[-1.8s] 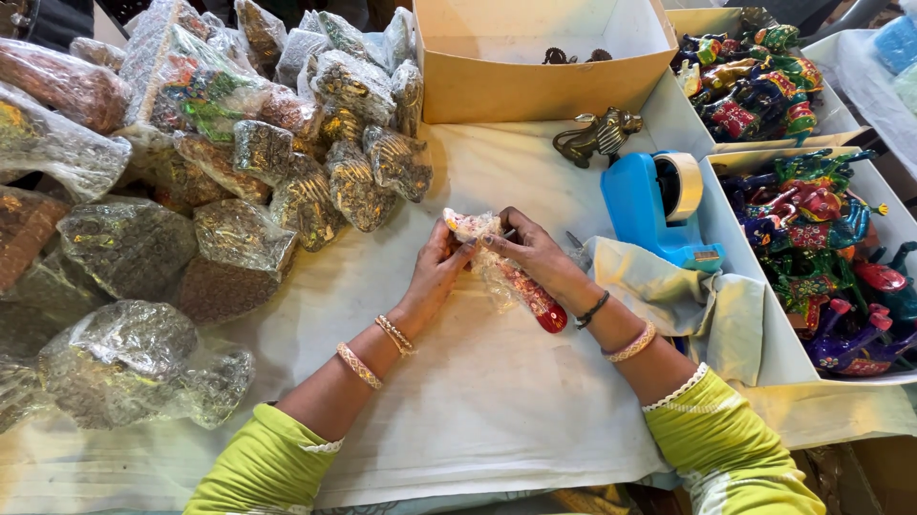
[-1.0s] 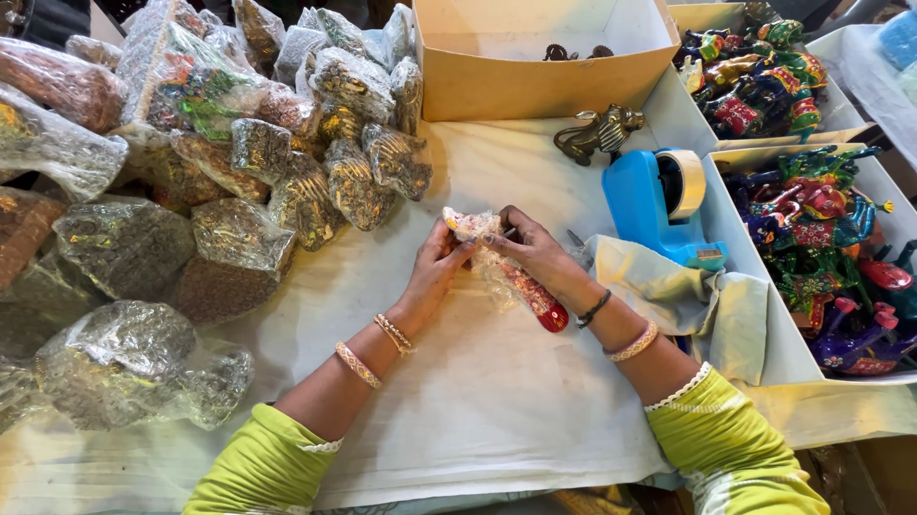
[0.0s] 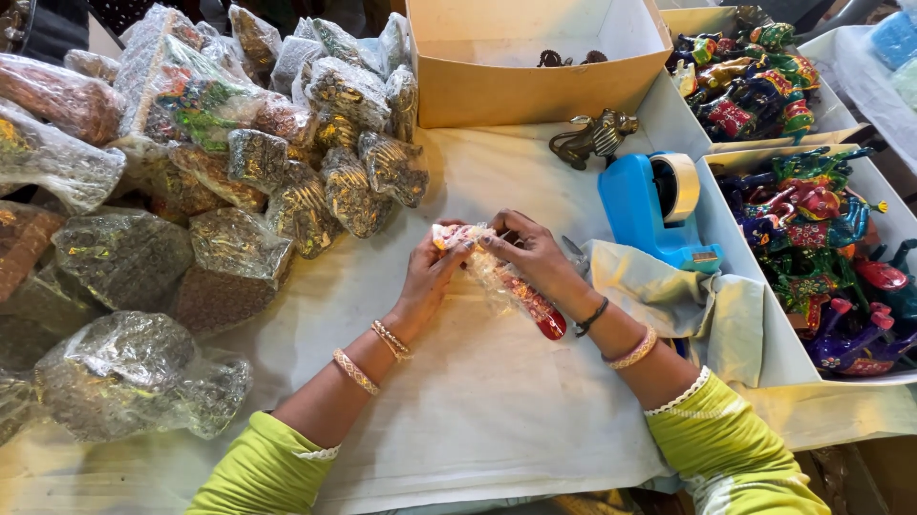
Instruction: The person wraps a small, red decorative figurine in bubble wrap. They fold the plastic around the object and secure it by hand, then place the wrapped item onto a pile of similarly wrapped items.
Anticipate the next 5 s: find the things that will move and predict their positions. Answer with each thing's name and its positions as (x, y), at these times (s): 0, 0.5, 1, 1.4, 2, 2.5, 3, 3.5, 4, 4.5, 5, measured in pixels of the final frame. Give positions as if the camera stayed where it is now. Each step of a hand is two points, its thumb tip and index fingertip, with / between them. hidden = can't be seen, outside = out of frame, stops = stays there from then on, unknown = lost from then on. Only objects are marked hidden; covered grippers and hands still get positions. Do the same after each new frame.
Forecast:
red figurine in bubble wrap: (504, 279) (506, 286) (507, 286) (506, 282) (508, 287) (515, 295) (509, 268) (474, 233) (483, 220) (472, 207) (470, 207)
left hand: (468, 243)/(469, 229) (474, 250)/(476, 235) (475, 254)/(477, 235) (474, 251)/(474, 229) (481, 256)/(482, 240) (486, 267)/(492, 234) (472, 244)/(474, 229) (452, 224)/(453, 216) (446, 216)/(443, 209) (418, 206)/(418, 202) (416, 210)/(420, 207)
right hand: (484, 241)/(494, 243) (491, 237)/(499, 243) (491, 234)/(498, 235) (485, 241)/(489, 228) (497, 232)/(507, 226) (497, 246)/(500, 230) (512, 223)/(510, 211) (475, 263)/(483, 247) (517, 240)/(521, 232) (495, 239)/(509, 241) (490, 247)/(471, 236)

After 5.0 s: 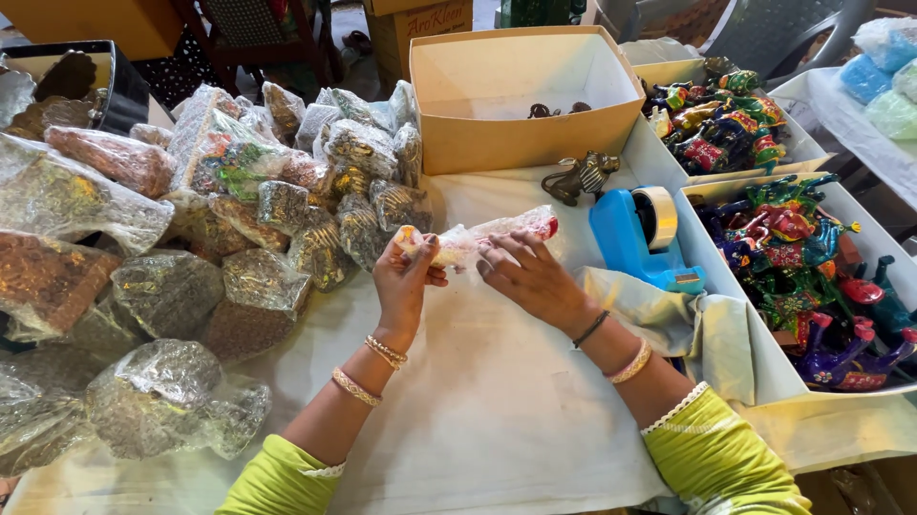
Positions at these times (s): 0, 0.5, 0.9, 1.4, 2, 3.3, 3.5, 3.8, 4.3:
red figurine in bubble wrap: (477, 237) (482, 249) (500, 262) (501, 270) (501, 271) (502, 272) (502, 274) (482, 270) (504, 280)
strip of clear tape: hidden hidden hidden hidden (691, 239) (632, 297) hidden hidden hidden
left hand: (429, 242)/(432, 239) (455, 253)/(453, 249) (459, 262)/(458, 246) (463, 264)/(463, 250) (463, 265)/(462, 251) (470, 267)/(470, 252) (467, 273)/(472, 255) (461, 277)/(472, 255) (455, 287)/(475, 262)
right hand: (497, 274)/(478, 264) (493, 251)/(505, 244) (570, 210)/(577, 203) (696, 252)/(704, 254) (706, 248)/(711, 249) (651, 277)/(666, 269) (528, 249)/(537, 234) (471, 239)/(474, 230) (470, 248)/(471, 235)

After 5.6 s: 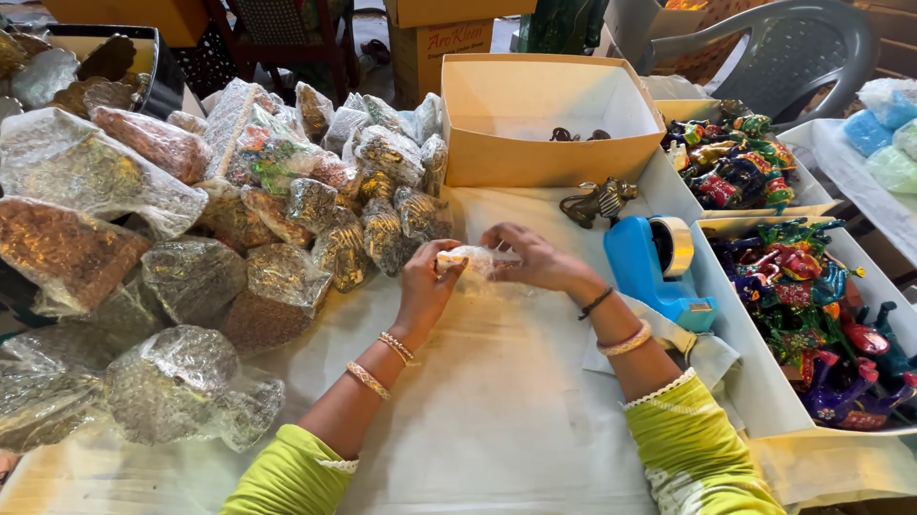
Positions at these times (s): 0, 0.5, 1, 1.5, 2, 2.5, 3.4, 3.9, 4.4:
red figurine in bubble wrap: (483, 266) (473, 266) (480, 273) (484, 276) (493, 286) (498, 283) (499, 280) (511, 270) (515, 261)
left hand: (461, 263)/(457, 245) (452, 264)/(438, 242) (466, 278)/(456, 246) (466, 280)/(462, 254) (466, 290)/(480, 261) (472, 286)/(477, 252) (474, 282)/(483, 252) (473, 266)/(477, 242) (480, 253)/(483, 231)
right hand: (488, 271)/(486, 242) (489, 276)/(482, 235) (474, 244)/(467, 248) (471, 250)/(479, 250) (478, 262)/(478, 252) (486, 255)/(489, 243) (486, 256)/(488, 242) (555, 214)/(557, 210) (689, 278)/(700, 277)

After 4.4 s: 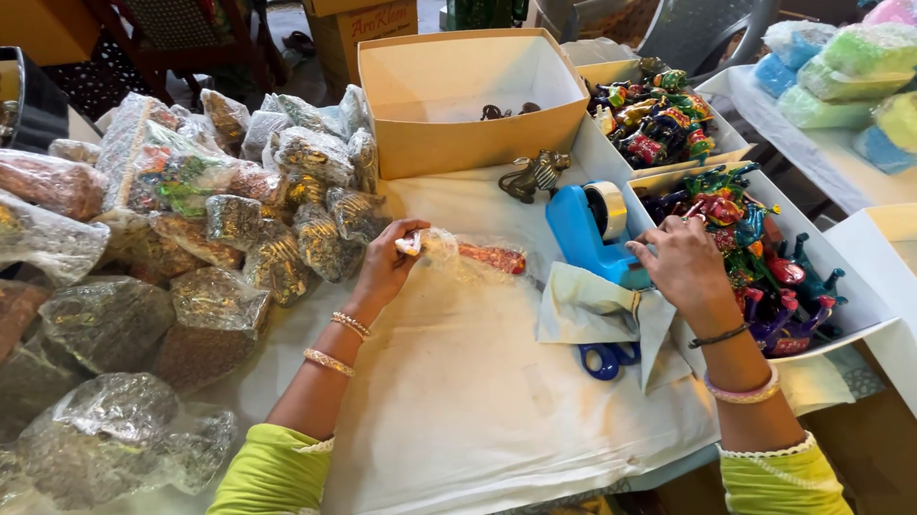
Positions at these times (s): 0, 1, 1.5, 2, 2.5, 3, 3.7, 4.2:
strip of clear tape: hidden hidden (642, 271) (645, 273) (615, 316) hidden hidden hidden
left hand: (426, 249)/(425, 227) (426, 255)/(427, 233) (427, 257)/(428, 235) (426, 257)/(430, 233) (428, 260)/(432, 233) (418, 268)/(440, 236) (412, 275)/(438, 234) (418, 275)/(448, 228)
right hand: (631, 248)/(641, 245) (658, 263)/(672, 245) (654, 274)/(672, 266) (648, 282)/(666, 279) (632, 299)/(650, 299) (478, 229)/(486, 219) (447, 240)/(442, 231) (453, 240)/(448, 233)

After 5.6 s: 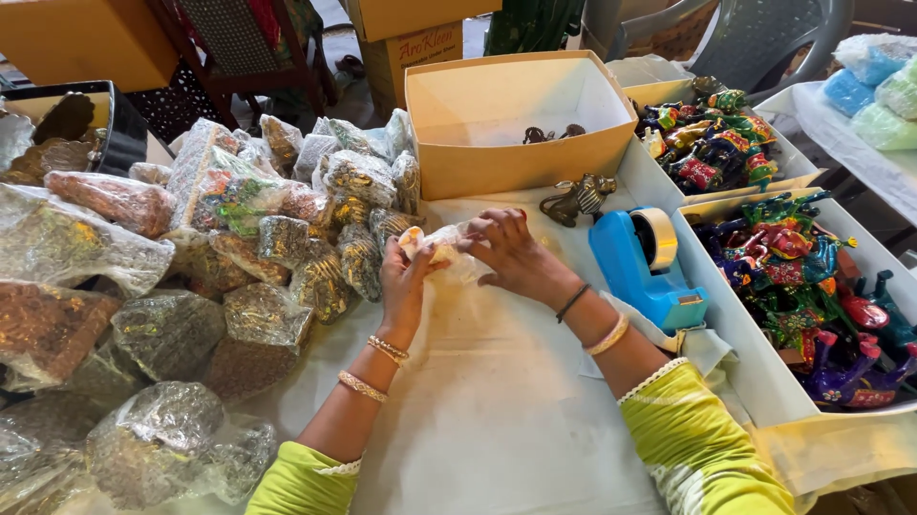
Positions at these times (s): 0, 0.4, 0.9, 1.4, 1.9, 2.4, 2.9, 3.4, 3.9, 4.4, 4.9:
red figurine in bubble wrap: (451, 245) (461, 236) (472, 250) (481, 265) (468, 270) (473, 275) (469, 273) (469, 274) (491, 262) (494, 275) (496, 272)
left hand: (428, 243)/(423, 238) (433, 242)/(425, 240) (455, 262)/(444, 240) (474, 269)/(472, 253) (472, 265)/(458, 264) (473, 269)/(468, 266) (476, 264)/(472, 261) (482, 268)/(471, 262) (482, 267)/(468, 262) (488, 280)/(473, 265) (486, 281)/(472, 267)
right hand: (482, 289)/(462, 250) (476, 258)/(476, 247) (485, 262)/(483, 243) (486, 272)/(485, 255) (487, 275)/(484, 258) (497, 289)/(498, 263) (492, 275)/(498, 263) (490, 262)/(491, 254) (524, 303)/(540, 275) (520, 252)/(526, 246) (520, 258)/(507, 258)

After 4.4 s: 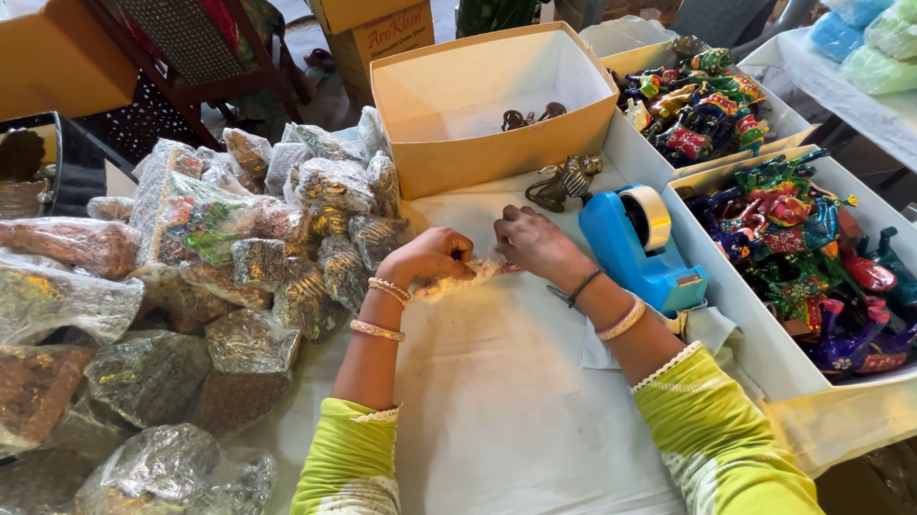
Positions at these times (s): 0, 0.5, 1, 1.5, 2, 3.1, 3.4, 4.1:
red figurine in bubble wrap: (474, 272) (476, 268) (466, 273) (460, 272) (459, 273) (464, 283) (462, 283) (455, 277)
right hand: (499, 246)/(505, 239) (501, 251)/(488, 252) (497, 280)/(483, 263) (483, 267)/(481, 255) (482, 271)/(484, 263) (486, 269)/(482, 261) (484, 270)/(479, 262) (482, 269)/(470, 260)

